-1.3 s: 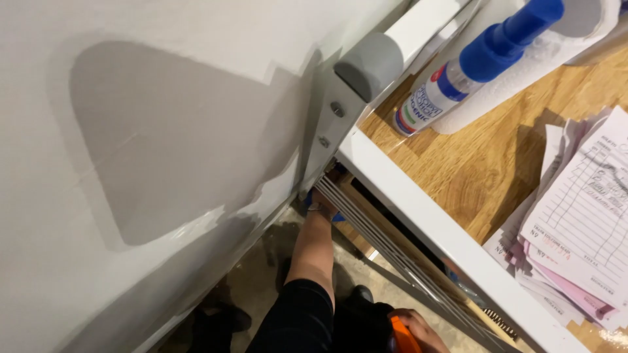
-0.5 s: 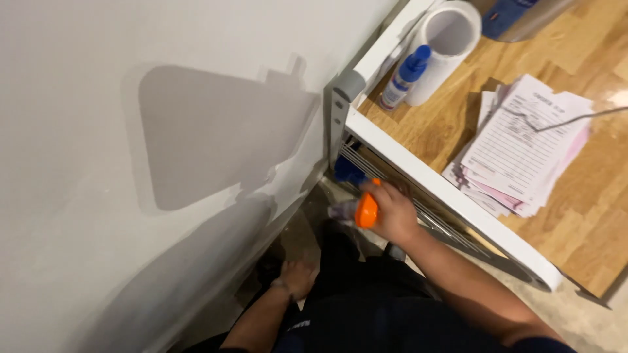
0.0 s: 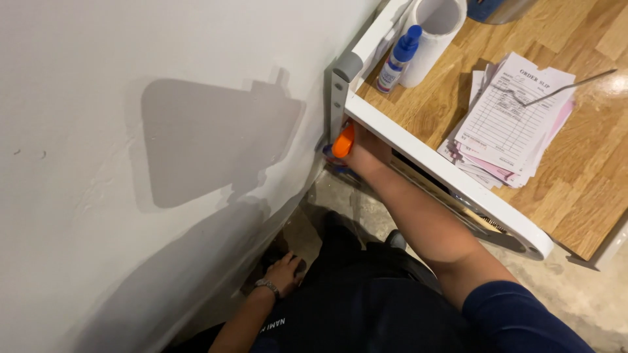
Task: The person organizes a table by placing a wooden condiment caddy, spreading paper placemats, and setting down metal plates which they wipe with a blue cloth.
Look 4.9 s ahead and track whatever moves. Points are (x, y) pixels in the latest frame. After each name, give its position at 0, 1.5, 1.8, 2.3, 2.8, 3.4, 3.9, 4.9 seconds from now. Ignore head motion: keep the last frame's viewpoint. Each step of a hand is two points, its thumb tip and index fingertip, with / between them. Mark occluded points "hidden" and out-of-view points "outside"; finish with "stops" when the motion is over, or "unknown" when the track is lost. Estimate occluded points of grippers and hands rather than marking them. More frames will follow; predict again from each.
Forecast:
left hand: (301, 277)/(299, 256) (569, 309)/(562, 299) outside outside outside outside outside outside
right hand: (305, 146)/(322, 93) outside outside outside outside outside outside outside

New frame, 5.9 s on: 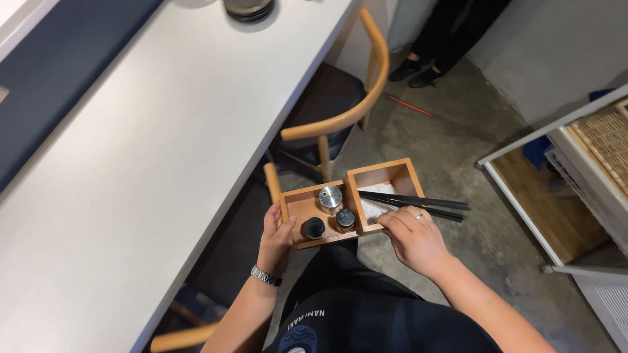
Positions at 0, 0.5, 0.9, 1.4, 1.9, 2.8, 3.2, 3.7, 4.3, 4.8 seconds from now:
wooden condiment caddy: (350, 204) (433, 97) (594, 85) outside outside outside stops
left hand: (291, 217)/(284, 198) (374, 100)/(369, 76) (499, 87)/(533, 49) outside outside outside outside outside outside/(625, 133) outside
right hand: (387, 230)/(379, 219) (468, 124)/(464, 105) (611, 116)/(627, 95) outside outside outside outside outside outside outside

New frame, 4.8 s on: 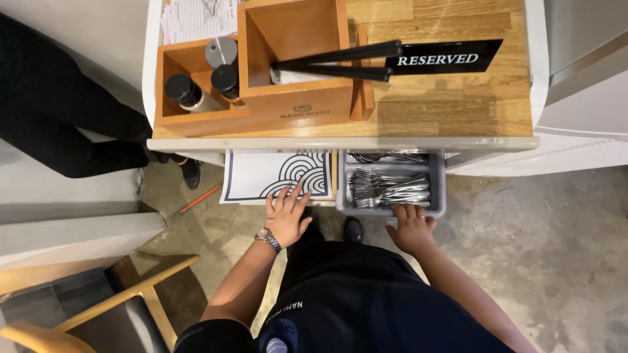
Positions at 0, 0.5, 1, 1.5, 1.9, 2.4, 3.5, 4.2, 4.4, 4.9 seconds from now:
bunch of black chopsticks: hidden hidden hidden hidden hidden hidden (421, 34) (257, 0) (224, 25) (253, 54)
left hand: (309, 220)/(308, 193) (309, 242)/(310, 208) (282, 274)/(281, 246) (281, 271)/(276, 246) (271, 273)/(268, 257) (268, 288)/(266, 273) (246, 303)/(248, 292) (256, 304)/(253, 294) (257, 308)/(253, 298) (247, 302)/(244, 291)
right hand: (387, 229)/(395, 206) (389, 246)/(396, 226) (393, 226)/(400, 217) (421, 119)/(418, 115) (428, 124)/(425, 117) (442, 130)/(440, 127) (457, 38)/(469, 41) (217, 33)/(232, 6) (180, 81)/(179, 18) (417, 183)/(424, 184)

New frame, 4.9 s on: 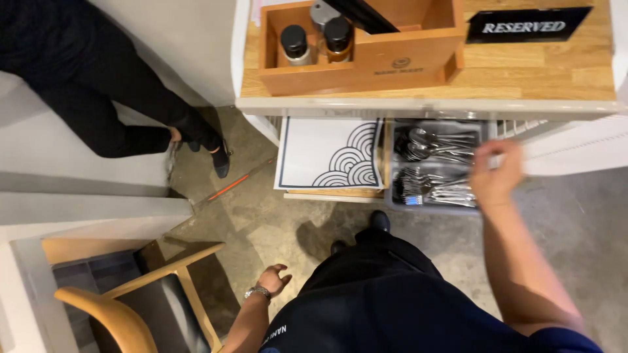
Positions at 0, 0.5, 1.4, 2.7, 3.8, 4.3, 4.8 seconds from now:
bunch of black soup spoons: hidden hidden hidden hidden (443, 140) outside outside
left hand: (291, 275)/(286, 266) (309, 262)/(308, 251) (311, 253)/(307, 245) (313, 248)/(310, 242) (293, 261)/(290, 250) (288, 272)/(283, 262) (286, 278)/(282, 268)
right hand: (483, 148)/(490, 149) (416, 216)/(421, 201) (440, 84)/(446, 74) (460, 7)/outside (478, 154)/(471, 142) outside unknown

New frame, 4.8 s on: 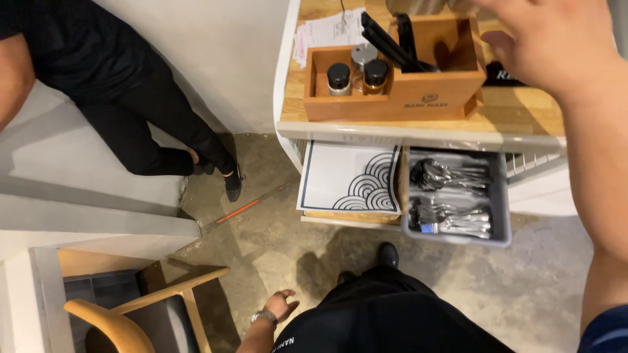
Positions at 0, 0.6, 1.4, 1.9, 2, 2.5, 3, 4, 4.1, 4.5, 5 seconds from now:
gray cutlery tray: (455, 195) (455, 195) (455, 195) (455, 195) (455, 195) (455, 195) (455, 195) (455, 192) (454, 190) (455, 183) (450, 174)
black soup spoon: hidden hidden hidden hidden hidden (511, 53) (445, 45) (413, 61) stops
left hand: (299, 303)/(294, 292) (319, 290)/(314, 279) (334, 251)/(327, 244) (337, 270)/(333, 263) (338, 275)/(334, 268) (331, 293)/(325, 286) (299, 321)/(294, 313) (345, 250)/(341, 242) (342, 252)/(337, 245) (332, 272)/(326, 266) (340, 278)/(335, 270)

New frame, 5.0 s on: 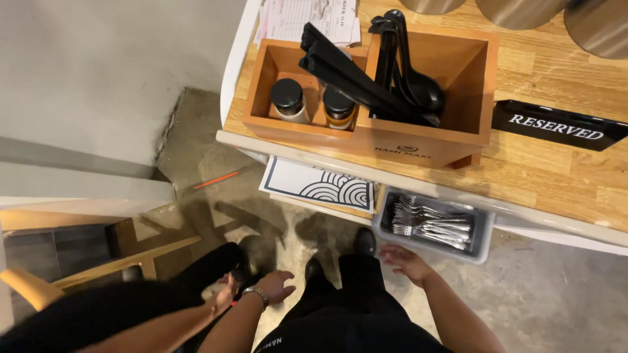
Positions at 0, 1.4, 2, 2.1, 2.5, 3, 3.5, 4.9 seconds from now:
yellow plastic napkin packet: hidden (358, 225) (358, 225) (358, 225) (358, 225) (357, 251) (348, 243) (338, 239)
left hand: (293, 292)/(291, 279) (279, 312)/(279, 304) outside/(304, 344) (299, 349)/(299, 340) (309, 340)/(308, 332) (341, 274)/(339, 252) (318, 256)/(318, 252) (308, 244)/(308, 237)
right hand: (391, 250)/(385, 248) (375, 259)/(367, 256) (371, 273)/(368, 271) (371, 268)/(368, 267) (372, 260)/(378, 244) (343, 309)/(339, 291) (361, 258)/(366, 246) (391, 249)/(393, 245)

